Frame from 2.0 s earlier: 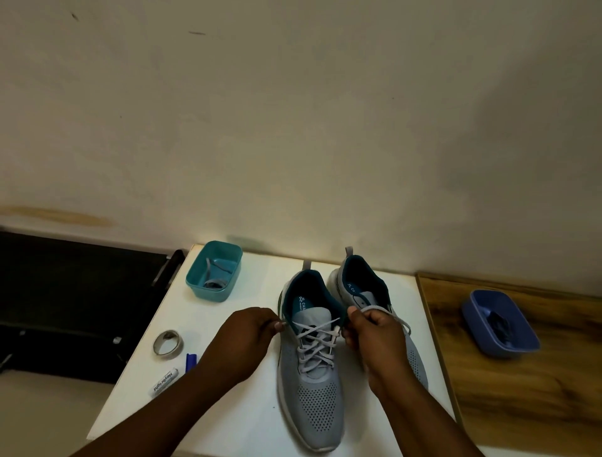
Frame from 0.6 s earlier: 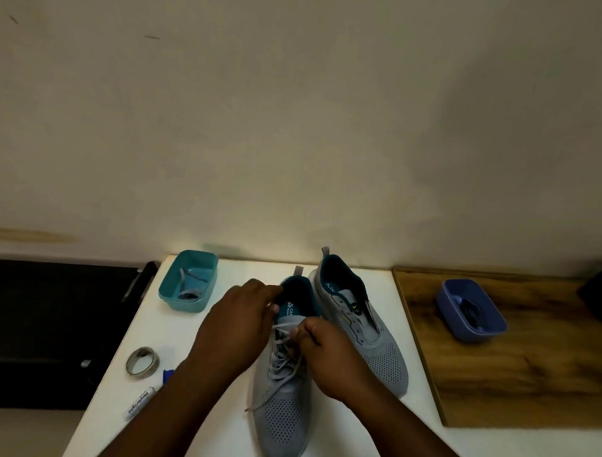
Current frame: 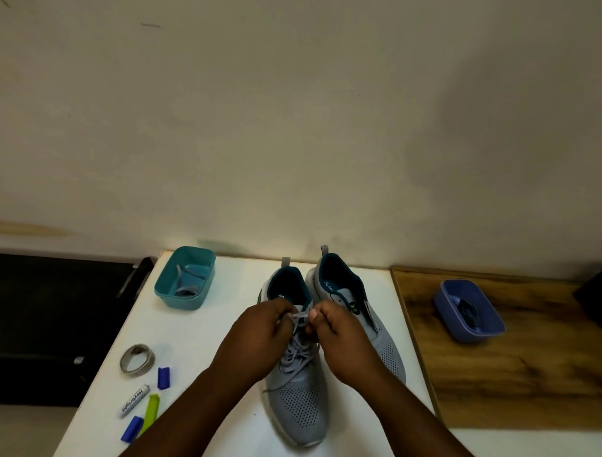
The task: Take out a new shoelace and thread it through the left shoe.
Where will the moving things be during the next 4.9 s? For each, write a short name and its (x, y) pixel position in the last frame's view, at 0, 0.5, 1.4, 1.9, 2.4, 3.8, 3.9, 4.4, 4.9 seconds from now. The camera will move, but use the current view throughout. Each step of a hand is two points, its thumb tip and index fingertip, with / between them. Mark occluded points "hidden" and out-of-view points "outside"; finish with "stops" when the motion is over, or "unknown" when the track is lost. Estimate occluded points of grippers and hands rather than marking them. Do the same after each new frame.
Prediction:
grey mesh sneaker: (294, 360) (295, 358) (276, 352) stops
grey flat shoelace: (296, 341) (296, 335) (291, 339) (292, 333) (291, 337) (282, 328) (281, 328) stops
left hand: (292, 312)/(299, 316) (292, 311)/(296, 321) (292, 304)/(285, 315) (286, 300)/(284, 309) (290, 303)/(287, 312) (266, 306)/(274, 302) (264, 304)/(270, 298) (257, 307)/(254, 315) (263, 300)/(273, 307)
right hand: (312, 309)/(310, 325) (310, 310)/(306, 298) (292, 321)/(295, 310) (318, 293)/(316, 319) (295, 313)/(300, 309) (322, 311)/(314, 315) (320, 308)/(313, 312) (322, 302)/(321, 312) (307, 303)/(301, 312)

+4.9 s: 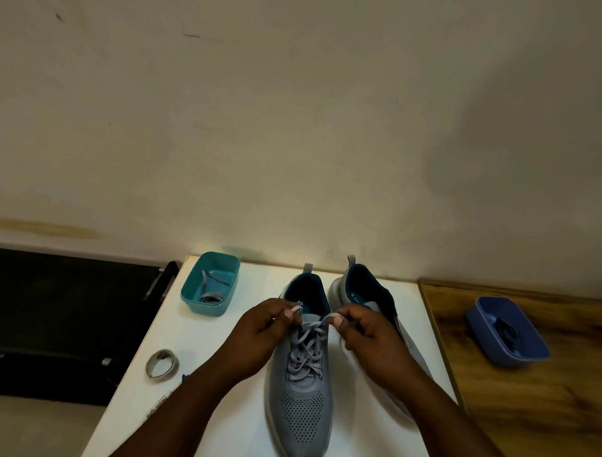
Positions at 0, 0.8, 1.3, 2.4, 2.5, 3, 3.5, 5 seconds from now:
left hand: (291, 311)/(301, 319) (295, 320)/(301, 316) (299, 323)/(302, 312) (306, 321)/(300, 313) (308, 324)/(299, 318) (307, 326)/(310, 315) (306, 318)/(311, 317) (277, 304)/(276, 313)
right hand: (336, 316)/(330, 326) (331, 314)/(334, 316) (318, 316)/(311, 300) (322, 317)/(316, 308) (323, 316)/(316, 308) (314, 330)/(301, 323) (321, 323)/(314, 319) (347, 333)/(353, 348)

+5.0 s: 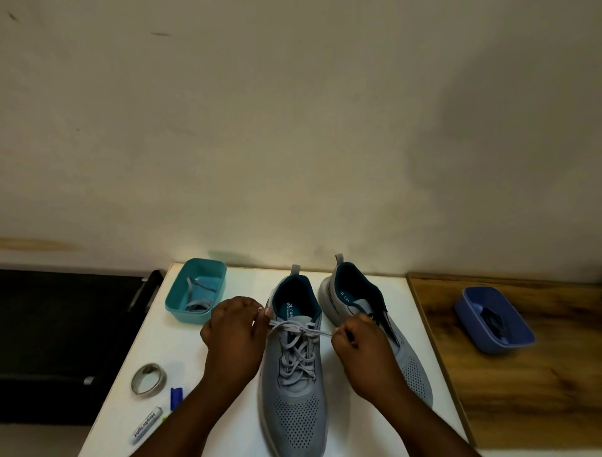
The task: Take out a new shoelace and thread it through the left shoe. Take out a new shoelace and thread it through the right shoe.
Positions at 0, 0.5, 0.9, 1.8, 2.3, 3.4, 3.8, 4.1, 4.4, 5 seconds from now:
grey flat shoelace: (198, 299) (198, 299) (198, 299) (198, 299) (198, 299) (198, 299) hidden hidden hidden (234, 243)
left hand: (265, 308)/(265, 318) (270, 309)/(278, 323) (269, 314)/(281, 325) (246, 297)/(268, 316) (281, 312)/(264, 308) (277, 320)/(277, 307) (205, 288)/(204, 272) (202, 294)/(200, 283) (201, 293)/(198, 295) (230, 239)/(230, 233)
right hand: (338, 333)/(344, 348) (331, 339)/(341, 356) (332, 348)/(333, 364) (325, 378)/(329, 391) (319, 344)/(319, 344) (317, 333)/(322, 308) (328, 323)/(339, 297) (331, 320)/(346, 290) (334, 319)/(353, 286) (350, 319)/(370, 282)

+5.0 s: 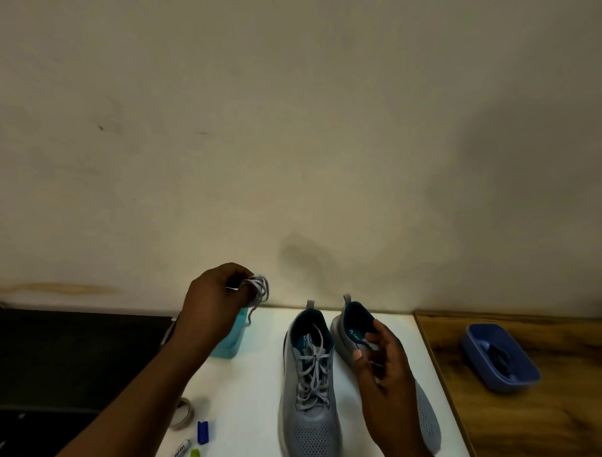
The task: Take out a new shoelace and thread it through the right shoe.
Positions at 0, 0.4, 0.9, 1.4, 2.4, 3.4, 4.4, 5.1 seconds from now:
grey flat shoelace: (257, 290) (315, 236) (405, 183) (410, 41) outside outside hidden hidden
left hand: (252, 286)/(252, 281) (315, 243)/(322, 220) (370, 175)/(386, 147) (385, 28)/outside outside outside unknown
right hand: (355, 354)/(371, 321) (341, 298)/(346, 252) (409, 243)/(438, 181) outside outside unknown

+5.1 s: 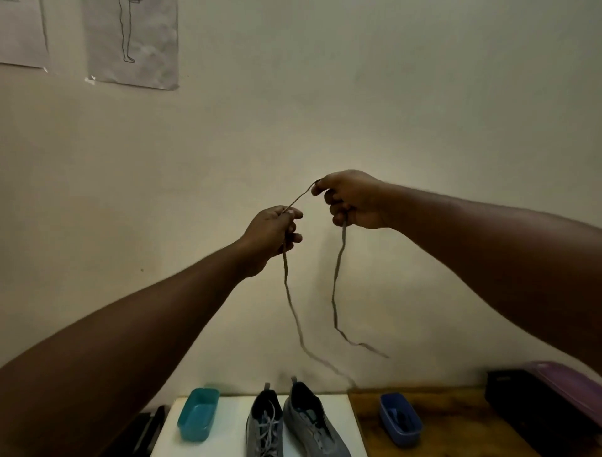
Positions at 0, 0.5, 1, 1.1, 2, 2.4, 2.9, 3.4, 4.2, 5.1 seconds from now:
grey mesh sneaker: (315, 428) (315, 428) (315, 428) (315, 428) (315, 428) (305, 381) (299, 383) (293, 389) (289, 403) (286, 408)
grey flat shoelace: (310, 187) (344, 155) (346, 257) (343, 292) (339, 427) (337, 430) (341, 434) stops
left hand: (291, 212)/(303, 219) (278, 242)/(286, 257) (271, 337)/(278, 350) (280, 349)/(289, 357) (302, 433)/(304, 440) (323, 426)/(299, 432) (309, 424)/(295, 422) (299, 431)/(297, 430) (292, 454)/(290, 452) outside/(294, 449)
right hand: (321, 189)/(316, 196) (362, 145)/(357, 146) (364, 236)/(353, 237) (356, 276)/(346, 277) (306, 450)/(296, 428) (345, 429)/(339, 430) (323, 440)/(320, 445) (301, 444)/(300, 454) (299, 448)/(298, 453) (299, 456)/(299, 454)

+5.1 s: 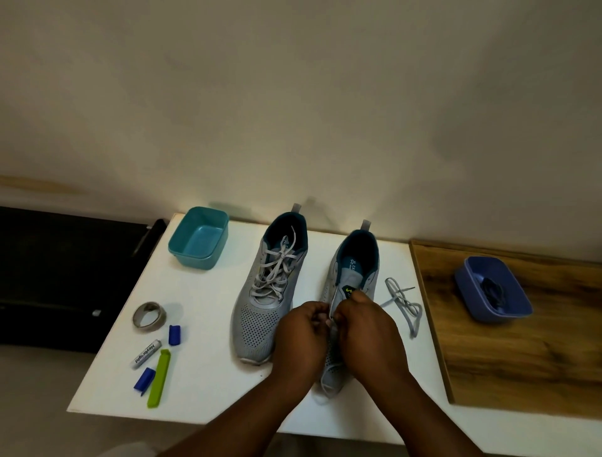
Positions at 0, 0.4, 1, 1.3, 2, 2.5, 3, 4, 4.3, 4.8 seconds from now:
left hand: (322, 319)/(330, 306) (321, 321)/(325, 299) stops
right hand: (336, 316)/(337, 311) (340, 316)/(335, 322) (334, 314)/(327, 318) (336, 318)/(327, 322) (336, 310)/(331, 320) (337, 311)/(336, 322) (336, 311)/(326, 307) (338, 310)/(337, 305) (334, 309)/(330, 305) (342, 312)/(344, 301)

